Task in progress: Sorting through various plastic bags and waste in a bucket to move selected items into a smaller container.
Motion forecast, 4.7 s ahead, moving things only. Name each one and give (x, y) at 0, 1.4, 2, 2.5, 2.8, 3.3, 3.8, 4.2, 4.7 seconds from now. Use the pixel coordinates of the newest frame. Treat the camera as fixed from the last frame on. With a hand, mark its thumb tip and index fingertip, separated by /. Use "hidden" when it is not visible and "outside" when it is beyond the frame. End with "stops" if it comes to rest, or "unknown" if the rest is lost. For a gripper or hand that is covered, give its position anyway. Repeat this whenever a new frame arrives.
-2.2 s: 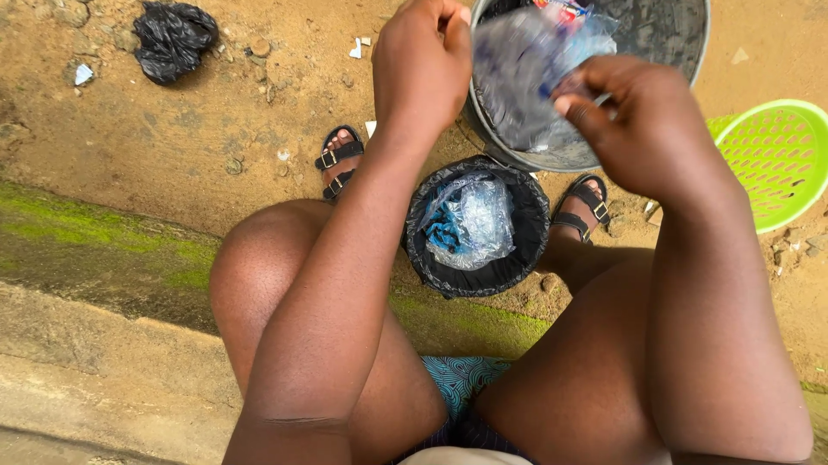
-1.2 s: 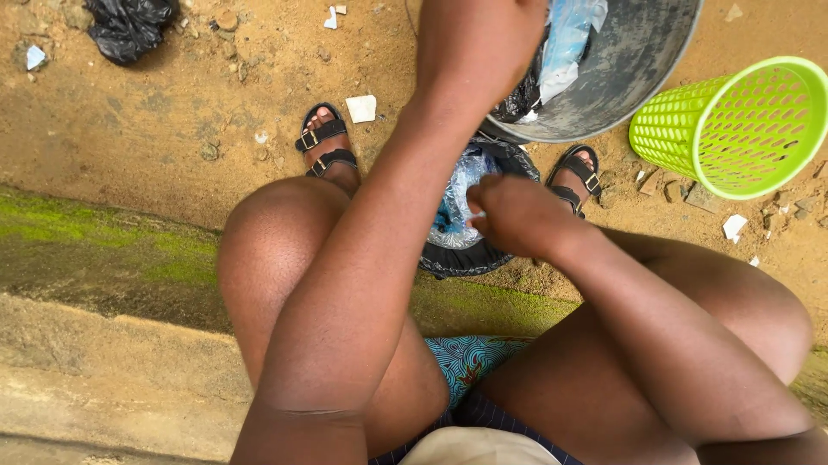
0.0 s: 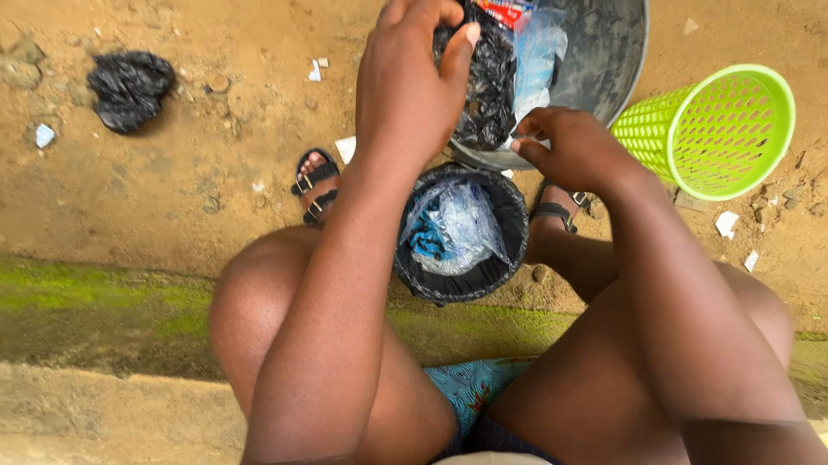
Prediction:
flat clear plastic sachet with blue print: (537, 59) (640, 20) outside (633, 44) (600, 30) outside outside outside outside
left hand: (471, 30)/(452, 21) (505, 45)/(488, 27) (531, 74)/(539, 35) (565, 47)/(571, 37) (526, 16)/(527, 13) (511, 31)/outside (524, 72)/(534, 71) (525, 76)/(520, 82) (519, 65)/(524, 65)
right hand: (517, 146)/(526, 131) (661, 66)/(671, 41) (713, 38)/(732, 24) (659, 56)/(665, 40) (651, 45)/(660, 23) (676, 14)/(681, 8) outside outside outside

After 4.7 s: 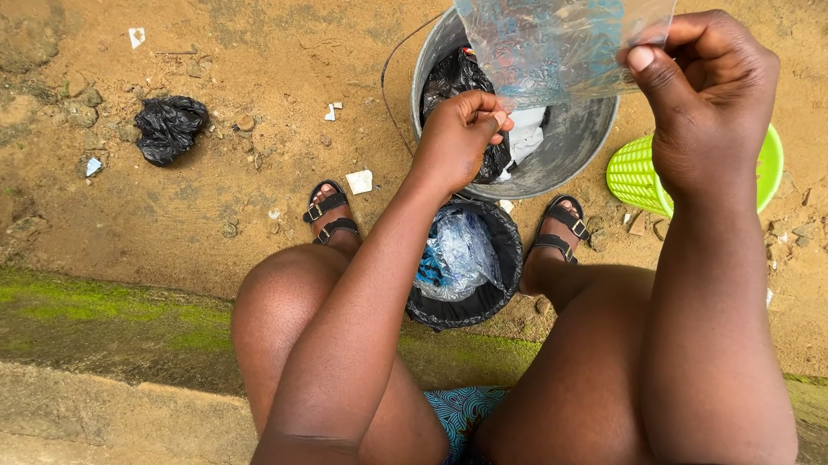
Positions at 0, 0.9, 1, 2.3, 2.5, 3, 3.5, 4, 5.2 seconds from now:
flat clear plastic sachet with blue print: (564, 39) (538, 42) (536, 35) (570, 56) (571, 52) (545, 52) (539, 55) (554, 63) (558, 65)
left hand: (503, 113)/(509, 113) (476, 93)/(475, 99) (473, 93)/(472, 100) (471, 136)/(444, 59) (469, 129)/(444, 80) (480, 112)/(467, 100) (476, 99)/(460, 106) (487, 106)/(472, 73) (496, 118)/(487, 102)
right hand: (634, 50)/(648, 44) (579, 68)/(603, 61) (577, 65)/(602, 57) (610, 49)/(630, 48) (607, 51)/(631, 54) (580, 64)/(607, 59) (569, 61)/(594, 50) (577, 76)/(595, 68) (589, 64)/(608, 58)

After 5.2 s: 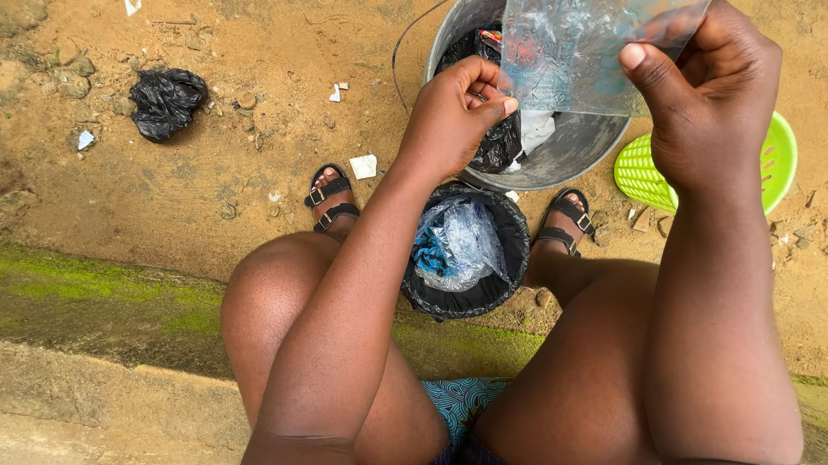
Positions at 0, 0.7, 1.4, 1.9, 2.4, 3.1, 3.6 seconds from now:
left hand: (515, 105)/(506, 87) (509, 104)/(503, 79) (504, 91)/(498, 94) (503, 93)/(502, 85) (509, 99)/(503, 94) (506, 99)/(504, 85) (501, 86)/(506, 84)
right hand: (627, 49)/(649, 44) (628, 50)/(647, 44) (615, 57)/(630, 55) (621, 52)/(638, 47) (623, 49)/(640, 47) stops

